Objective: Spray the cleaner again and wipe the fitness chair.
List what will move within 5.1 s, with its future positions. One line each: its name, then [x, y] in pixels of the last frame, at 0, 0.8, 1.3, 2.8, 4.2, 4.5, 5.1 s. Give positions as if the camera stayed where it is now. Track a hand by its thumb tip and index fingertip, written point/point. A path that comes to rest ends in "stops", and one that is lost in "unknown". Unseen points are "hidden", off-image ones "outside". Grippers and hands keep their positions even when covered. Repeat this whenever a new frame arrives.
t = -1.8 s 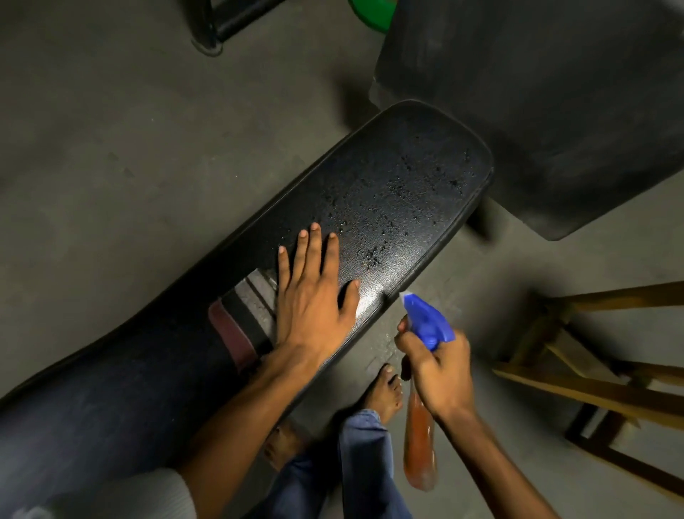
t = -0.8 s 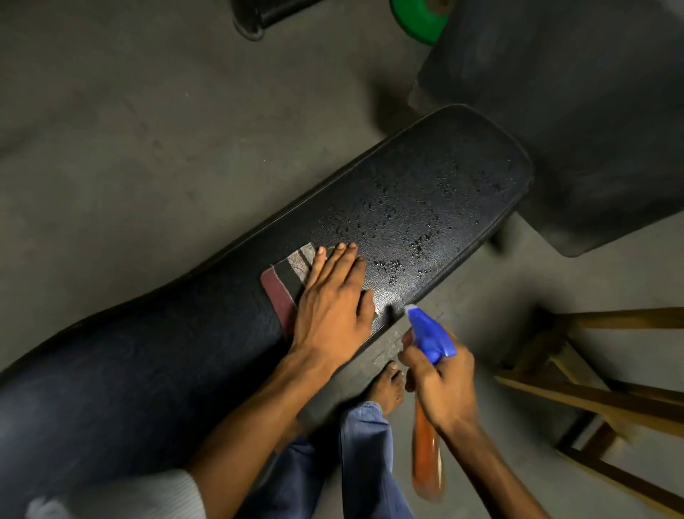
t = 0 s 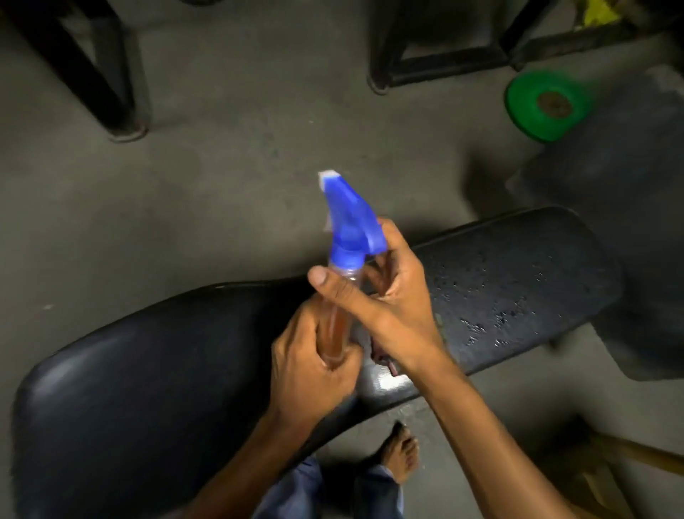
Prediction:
spray bottle with blue trigger: [338, 300] [256, 320] [261, 299] [266, 338] [256, 364] stops
folded striped cloth: [387, 358] [387, 358] [408, 320] [399, 330] [450, 253] [452, 246] [499, 233]
left hand: [349, 339]/[328, 299] [269, 343]/[223, 312] [329, 344]/[299, 345] [317, 351]/[232, 347] [416, 263]/[402, 239] [402, 286]/[394, 259] [430, 275]/[421, 247]
right hand: [318, 278]/[340, 232] [285, 330]/[247, 286] [392, 309]/[380, 280] [378, 305]/[391, 273] [447, 253]/[451, 233] [424, 265]/[423, 237] [472, 247]/[482, 221]

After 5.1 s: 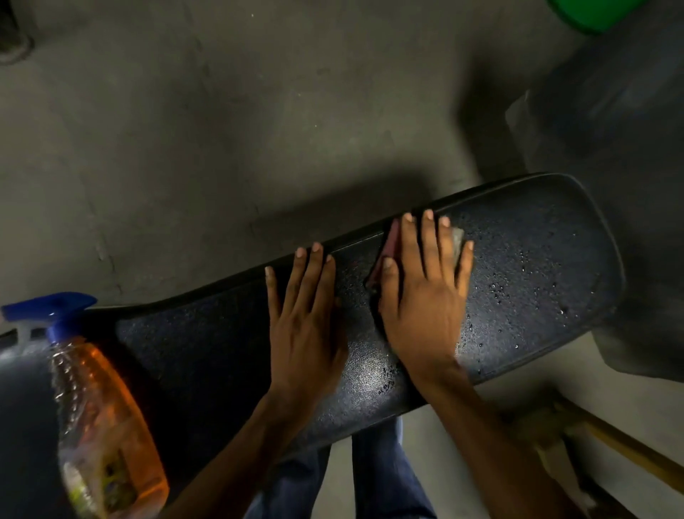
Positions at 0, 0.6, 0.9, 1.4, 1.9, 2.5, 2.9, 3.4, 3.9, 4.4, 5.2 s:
folded striped cloth: [417, 262] [467, 270] [500, 226] [547, 216] [557, 224] [555, 302] [489, 327] [452, 358] [368, 388] [350, 397] [291, 386]
left hand: [332, 301]/[324, 258] [396, 287]/[393, 240] [417, 267]/[417, 224] [459, 265]/[452, 220] [478, 270]/[470, 225] [467, 287]/[454, 242] [438, 297]/[427, 257] [456, 375]/[473, 324] [390, 413]/[373, 359] [376, 416]/[347, 357] [243, 417]/[205, 380]
right hand: [396, 259]/[417, 215] [438, 268]/[451, 224] [481, 218]/[494, 178] [527, 208]/[539, 168] [534, 220]/[540, 180] [529, 295]/[547, 253] [450, 332]/[461, 287] [517, 320]/[509, 280] [446, 334]/[442, 298] [410, 357]/[402, 318] [268, 398]/[266, 345]

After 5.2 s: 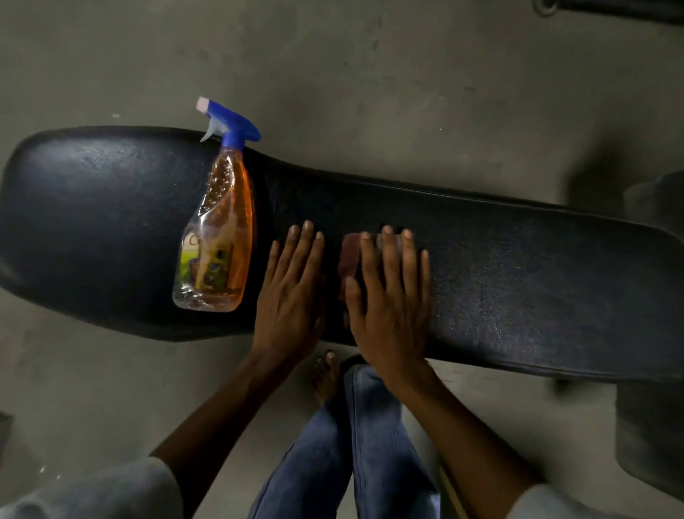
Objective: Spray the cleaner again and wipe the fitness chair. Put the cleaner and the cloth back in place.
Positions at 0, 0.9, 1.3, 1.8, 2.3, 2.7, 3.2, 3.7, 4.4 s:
spray bottle with blue trigger: [218, 219] [218, 219] [218, 219] [218, 219] [230, 210] [261, 188] outside hidden outside
folded striped cloth: [376, 276] [433, 239] [436, 275] [334, 239] [333, 244] [387, 225] outside hidden outside
left hand: [325, 281]/[312, 236] [367, 268]/[357, 226] [352, 268]/[354, 228] [277, 241]/[257, 199] [264, 249]/[195, 195] [304, 206]/[254, 189] unknown
right hand: [353, 275]/[374, 233] [424, 232]/[446, 195] [425, 270]/[459, 243] [337, 237]/[372, 204] [347, 236]/[361, 227] [404, 226]/[415, 207] unknown

